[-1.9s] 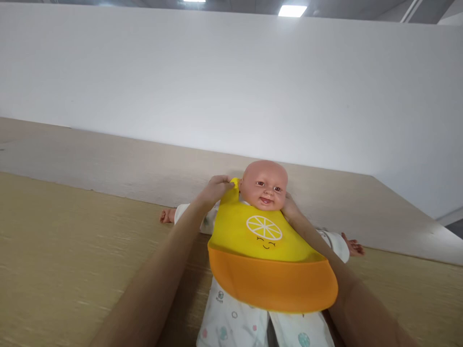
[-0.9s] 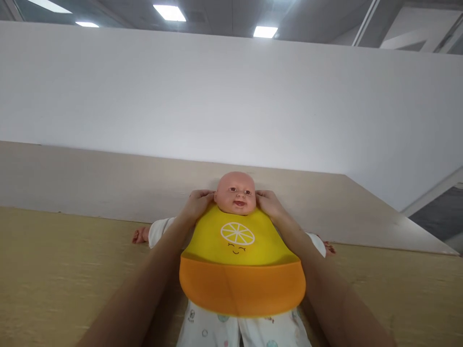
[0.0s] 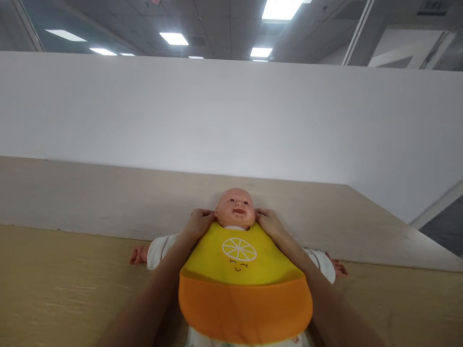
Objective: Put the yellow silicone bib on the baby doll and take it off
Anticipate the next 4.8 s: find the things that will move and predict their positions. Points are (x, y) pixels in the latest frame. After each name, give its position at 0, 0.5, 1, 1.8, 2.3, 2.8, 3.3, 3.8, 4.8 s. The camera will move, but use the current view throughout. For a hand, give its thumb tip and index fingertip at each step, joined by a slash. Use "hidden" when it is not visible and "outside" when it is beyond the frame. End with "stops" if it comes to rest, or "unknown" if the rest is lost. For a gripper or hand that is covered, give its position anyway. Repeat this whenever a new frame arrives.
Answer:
yellow silicone bib with orange pocket: (241, 275) (238, 271) (238, 266) (238, 259) (238, 259) (241, 264) (239, 259) stops
left hand: (218, 216)/(220, 221) (217, 219)/(220, 218) (210, 237)/(207, 226) (205, 233)/(209, 233) (196, 239)/(201, 232) (218, 305)/(219, 289) (168, 269)/(173, 251) (164, 259)/(171, 245) outside/(186, 337)
right hand: (252, 216)/(247, 219) (253, 218)/(248, 221) (272, 246)/(269, 237) unknown

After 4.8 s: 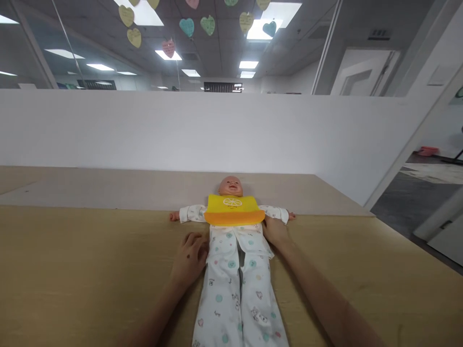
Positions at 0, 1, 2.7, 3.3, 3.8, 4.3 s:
yellow silicone bib with orange pocket: (234, 209) (234, 209) (234, 209) (232, 215) (233, 220) (237, 250)
baby doll in white pajamas: (237, 237) (237, 237) (237, 237) (237, 237) (236, 242) (239, 274)
left hand: (201, 248)/(208, 243) outside (209, 294)/(217, 281) (212, 187)/(214, 191) (216, 187)/(221, 189) (219, 208)/(224, 202)
right hand: (262, 222)/(261, 222) outside (305, 340)/(289, 329) (248, 189)/(245, 192) (247, 190)/(242, 191) (255, 206)/(249, 205)

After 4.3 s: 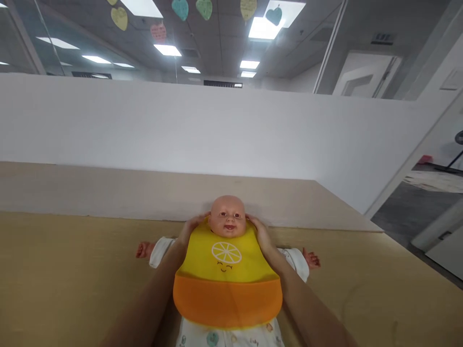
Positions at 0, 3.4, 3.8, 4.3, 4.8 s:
yellow silicone bib with orange pocket: (226, 273) outside outside outside outside
baby doll in white pajamas: (227, 308) outside outside outside outside
left hand: (207, 221)/(214, 213) (208, 310)/(211, 283) (204, 308)/(215, 282) (198, 318)/(215, 292) (197, 303)/(206, 283)

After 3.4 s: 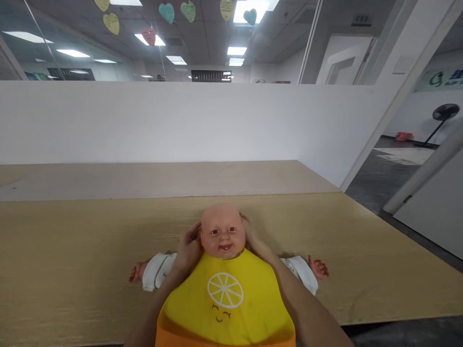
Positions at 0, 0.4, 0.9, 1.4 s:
left hand: (212, 234)/(213, 225) (210, 236)/(216, 225) (206, 243)/(217, 232) (205, 236)/(210, 228)

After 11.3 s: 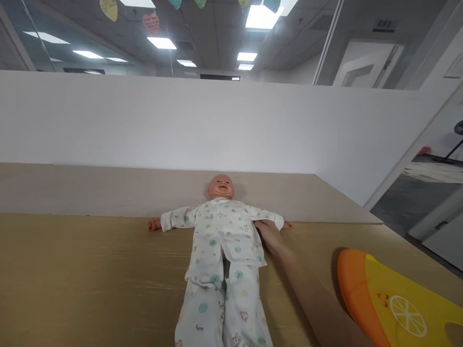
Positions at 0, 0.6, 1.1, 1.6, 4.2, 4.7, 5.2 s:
yellow silicone bib with orange pocket: (398, 308) (398, 308) (398, 308) (398, 308) (398, 308) (405, 309) (358, 294)
right hand: (253, 223)/(249, 227) (261, 264)/(255, 254) (272, 299)/(267, 282) (274, 299)/(274, 280) unknown

